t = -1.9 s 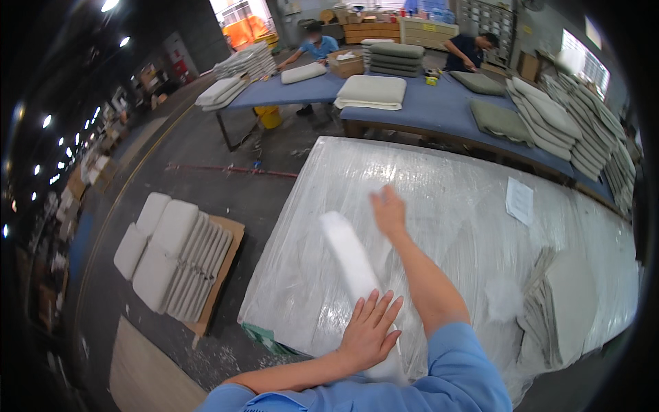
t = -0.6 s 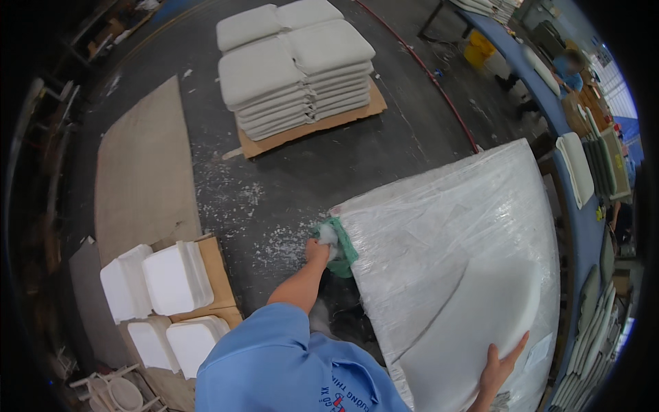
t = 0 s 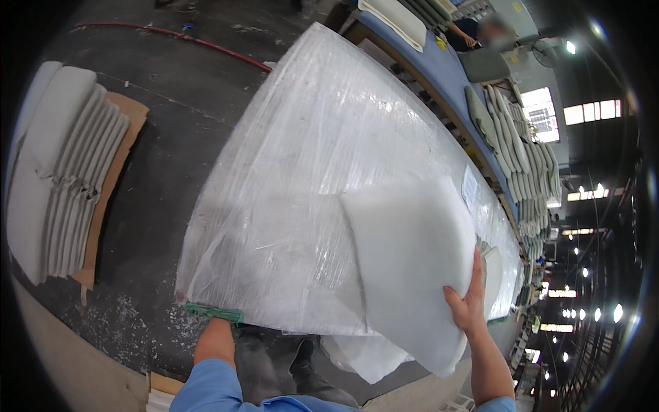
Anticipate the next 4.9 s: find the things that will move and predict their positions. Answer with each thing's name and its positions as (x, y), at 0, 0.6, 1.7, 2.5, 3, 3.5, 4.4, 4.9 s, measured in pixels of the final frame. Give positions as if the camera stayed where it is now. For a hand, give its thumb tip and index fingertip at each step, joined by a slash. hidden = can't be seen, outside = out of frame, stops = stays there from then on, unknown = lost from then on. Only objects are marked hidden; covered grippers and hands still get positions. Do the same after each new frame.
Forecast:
white batting-wrapped foam cushion: (410, 266) (419, 283) (437, 320) (464, 318) (455, 318) (448, 320) (453, 327) (467, 319)
left hand: (227, 278)/(219, 276) (204, 325)/(202, 325) (461, 341)/(474, 326) (447, 342)/(468, 296) (413, 328)/(454, 305) (434, 313)/(447, 295) (470, 312)/(477, 297) (450, 322)/(473, 304)
right hand: (452, 291)/(480, 246) (425, 304)/(462, 261) (433, 330)/(440, 315) (462, 330)/(479, 314) (451, 335)/(466, 320) (455, 315)/(461, 314) (448, 292)/(442, 292) (492, 306)/(487, 295)

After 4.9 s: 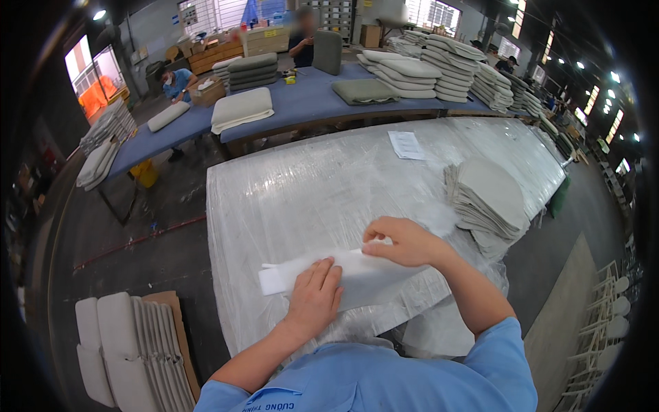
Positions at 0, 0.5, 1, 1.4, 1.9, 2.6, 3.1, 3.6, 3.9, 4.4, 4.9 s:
white batting-wrapped foam cushion: (352, 279) (364, 278) (368, 281) (366, 285) (365, 281) (367, 278) (369, 268) (368, 282) (361, 290) (345, 296) (351, 297)
left hand: (340, 291)/(339, 268) (364, 275)/(361, 257) (365, 267)/(362, 257) (391, 296)/(394, 268) (396, 290)/(393, 258) (414, 289)/(411, 253) (410, 279)/(398, 248) (420, 277)/(393, 268) (425, 272)/(399, 272) (429, 276)/(407, 261) (312, 310)/(296, 289)
right hand: (365, 254)/(371, 245) (385, 268)/(392, 260) (384, 259)/(391, 257) (401, 239)/(401, 238) (422, 272)/(427, 263) (420, 249)/(421, 253) (434, 263)/(429, 249) (415, 261)/(413, 261) (406, 244)/(403, 255) (345, 299)/(344, 280) (347, 297)/(353, 280)

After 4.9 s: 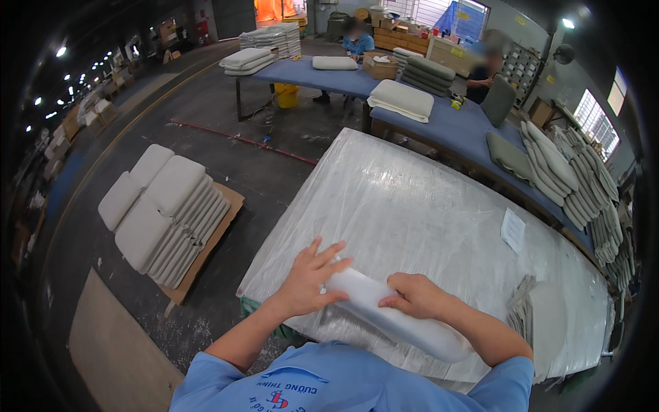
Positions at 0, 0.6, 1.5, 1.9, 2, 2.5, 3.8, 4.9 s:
white batting-wrapped foam cushion: (383, 307) (378, 308) (387, 317) (385, 315) (383, 314) (382, 312) (395, 313) (408, 314)
left hand: (347, 291)/(350, 265) (355, 272)/(351, 273) (356, 304)/(359, 287) (365, 299)/(368, 283) (365, 299)/(368, 283) (364, 299)/(371, 285) (383, 298)/(391, 277) (439, 334)/(443, 320)
right hand: (380, 305)/(395, 296) (371, 279)/(381, 288) (347, 266)/(345, 285) (357, 260)/(352, 275) (352, 253)/(352, 275) (341, 258)/(347, 277) (397, 282)/(396, 292) (444, 330)/(451, 331)

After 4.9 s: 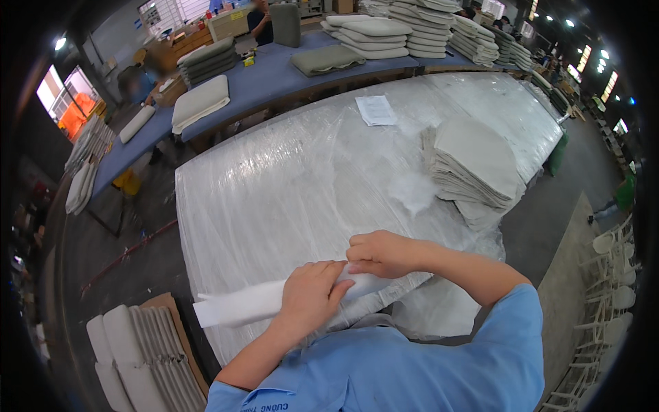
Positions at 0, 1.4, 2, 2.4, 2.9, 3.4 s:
white batting-wrapped foam cushion: (304, 295) (305, 289) (303, 280) (299, 290) (309, 287) (309, 290)
left hand: (350, 284)/(342, 269) (384, 272)/(338, 239) (381, 269)/(334, 229) (376, 271)/(333, 236) (380, 276)/(331, 241) (384, 279)/(328, 246)
right hand: (353, 275)/(363, 267) (345, 268)/(344, 274) (356, 266)/(352, 265) (331, 255)/(334, 265) (300, 245)/(301, 254) (349, 246)/(345, 243)

